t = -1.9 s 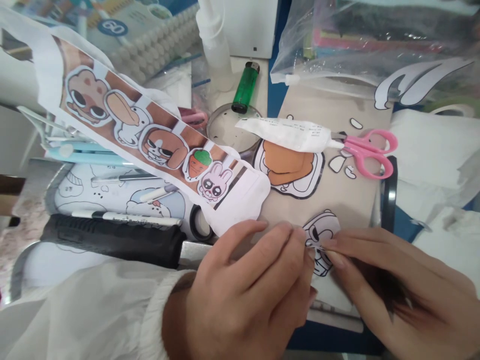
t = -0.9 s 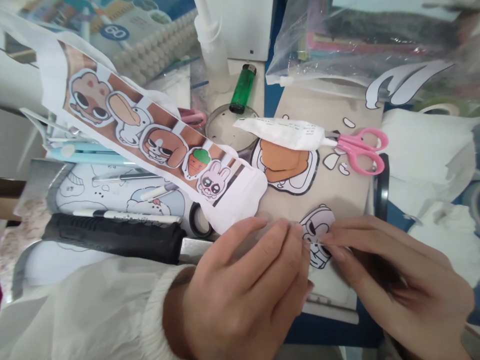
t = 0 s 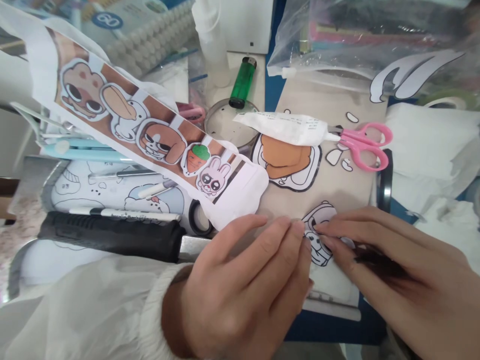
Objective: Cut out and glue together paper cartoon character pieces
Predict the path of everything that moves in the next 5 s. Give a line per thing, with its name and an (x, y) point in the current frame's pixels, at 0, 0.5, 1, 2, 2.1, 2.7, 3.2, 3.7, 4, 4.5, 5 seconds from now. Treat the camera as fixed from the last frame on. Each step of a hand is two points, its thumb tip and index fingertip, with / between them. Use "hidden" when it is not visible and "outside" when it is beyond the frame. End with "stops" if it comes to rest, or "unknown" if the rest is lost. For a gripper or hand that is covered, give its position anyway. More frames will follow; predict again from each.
black tweezers: (377, 260) (369, 257) (367, 258) (400, 258) (392, 261) (390, 251) (390, 248) (398, 271) (398, 258) (383, 264) (382, 256)
left hand: (305, 275)/(312, 247) (300, 274)/(312, 248) (300, 276)/(311, 250) (314, 292)/(315, 255) (314, 292)/(316, 256) (314, 289)/(319, 257) (319, 297)/(322, 259) (302, 291)/(315, 264) (300, 288)/(317, 260) (298, 287)/(317, 259) (304, 288)/(318, 255)
right hand: (335, 244)/(323, 241) (329, 243)/(321, 237) (326, 243)/(322, 237) (359, 251)/(356, 234) (352, 249)/(348, 232) (346, 243)/(349, 227) (344, 237)/(345, 232) (356, 258)/(361, 264) (350, 252)/(355, 255) (337, 244)/(345, 242) (333, 243)/(342, 240)

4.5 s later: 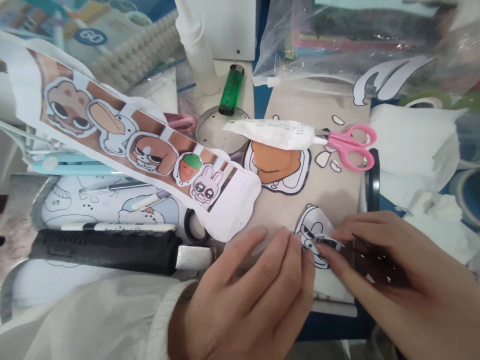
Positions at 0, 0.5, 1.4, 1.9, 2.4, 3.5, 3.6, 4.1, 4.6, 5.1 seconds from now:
black-and-white cartoon paper cutout: (316, 235) (317, 236) (316, 237) (316, 235) (318, 236) (332, 247) (331, 247) (328, 245) (336, 248) (336, 250)
black tweezers: (373, 262) (372, 255) (392, 271) (389, 273) (398, 276) (403, 282) (401, 285) (385, 294) (383, 303) (382, 302)
left hand: (296, 289)/(312, 260) (302, 290)/(313, 256) (301, 288)/(309, 261) (300, 285)/(308, 261) (301, 287)/(309, 260) (313, 300)/(311, 263) (312, 297)/(313, 263) (311, 283)/(314, 260) (320, 259)/(324, 259) (321, 262)/(321, 263)
right hand: (331, 245)/(337, 242) (326, 244)/(334, 240) (352, 259)/(346, 256) (355, 262)/(343, 254) (354, 261)/(347, 258) (361, 262)/(346, 262) (363, 264)/(345, 266) (378, 280)/(347, 264) (390, 285)/(347, 267) (388, 284)/(349, 267)

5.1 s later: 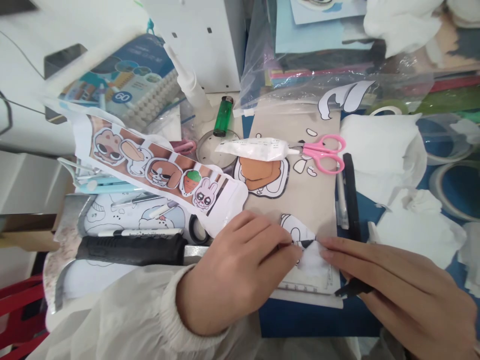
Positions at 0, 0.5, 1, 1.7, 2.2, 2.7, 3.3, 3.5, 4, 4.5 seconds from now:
black-and-white cartoon paper cutout: (302, 241) (303, 241) (299, 238) (291, 229) stops
black tweezers: (354, 288) (355, 288) (360, 288) (326, 267) (372, 349) hidden outside outside hidden hidden
left hand: (295, 253)/(299, 256) (295, 251)/(298, 254) (274, 248)/(277, 252) (256, 272)/(260, 277) (251, 274)/(254, 281) (254, 322)/(258, 327) (258, 320)/(263, 316) (260, 336)/(264, 329) (266, 342)/(273, 337) (273, 345)/(283, 343)
right hand: (362, 273)/(326, 259) (362, 274)/(325, 259) (355, 273)/(327, 253) (311, 241)/(306, 216) (341, 295)/(327, 267) (306, 329)/(281, 310) (313, 322)/(290, 299) (322, 326)/(294, 299) (319, 325)/(289, 328) (287, 326)/(270, 348)

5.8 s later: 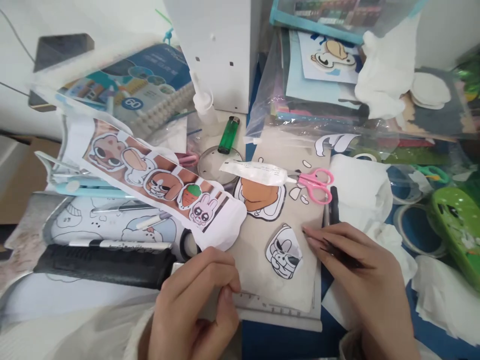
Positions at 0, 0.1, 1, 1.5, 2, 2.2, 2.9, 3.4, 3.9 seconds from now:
black-and-white cartoon paper cutout: (283, 251) (283, 251) (283, 251) (283, 251) (295, 264) (298, 264) (276, 256) (274, 238) (270, 230)
black tweezers: (337, 252) (338, 253) (403, 275) (421, 312) stops
pink-handled scissors: (311, 183) (311, 183) (311, 183) (311, 183) (311, 183) (311, 183) (311, 183) (309, 182) (323, 183)
left hand: (224, 284)/(238, 300) (225, 284)/(239, 300) (222, 298)/(233, 316) (218, 297)/(219, 340) (300, 293)/(314, 290) (308, 319)/(323, 295) (294, 286)/(287, 285) (280, 272)/(278, 270) (256, 273)/(263, 258)
right hand: (313, 245)/(305, 236) (313, 244)/(306, 237) (391, 271)/(382, 246) (333, 282)/(326, 261) (335, 294)/(330, 299) (338, 289)/(330, 292) (313, 298)/(302, 289) (326, 196)/(308, 184) (312, 193)/(314, 181)

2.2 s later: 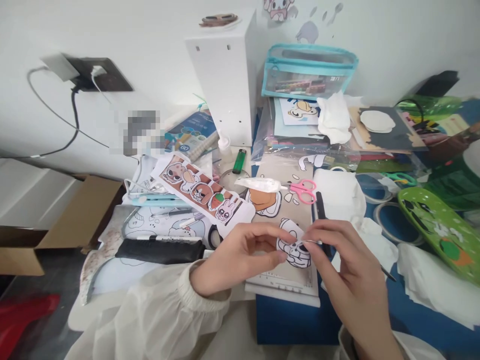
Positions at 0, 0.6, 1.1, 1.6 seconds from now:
black-and-white cartoon paper cutout: (293, 244) (278, 242) (275, 227) (271, 222)
left hand: (291, 257)/(298, 243) (286, 247)/(282, 249) (273, 232)/(274, 237) (261, 237)/(265, 231)
right hand: (311, 245)/(305, 244) (299, 255)/(289, 244) (308, 195)/(295, 189) (299, 194)/(300, 186)

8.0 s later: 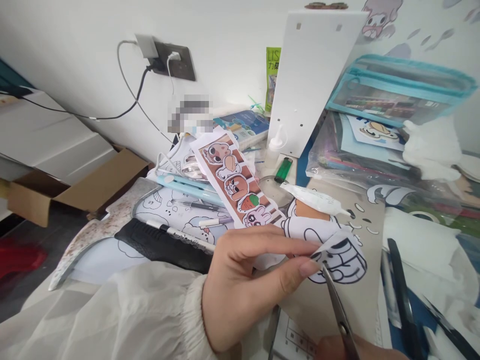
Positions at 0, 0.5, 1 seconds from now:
black-and-white cartoon paper cutout: (339, 258) (329, 268) (335, 319)
left hand: (321, 264)/(332, 253) (313, 265)/(316, 256) (322, 303)/(325, 293)

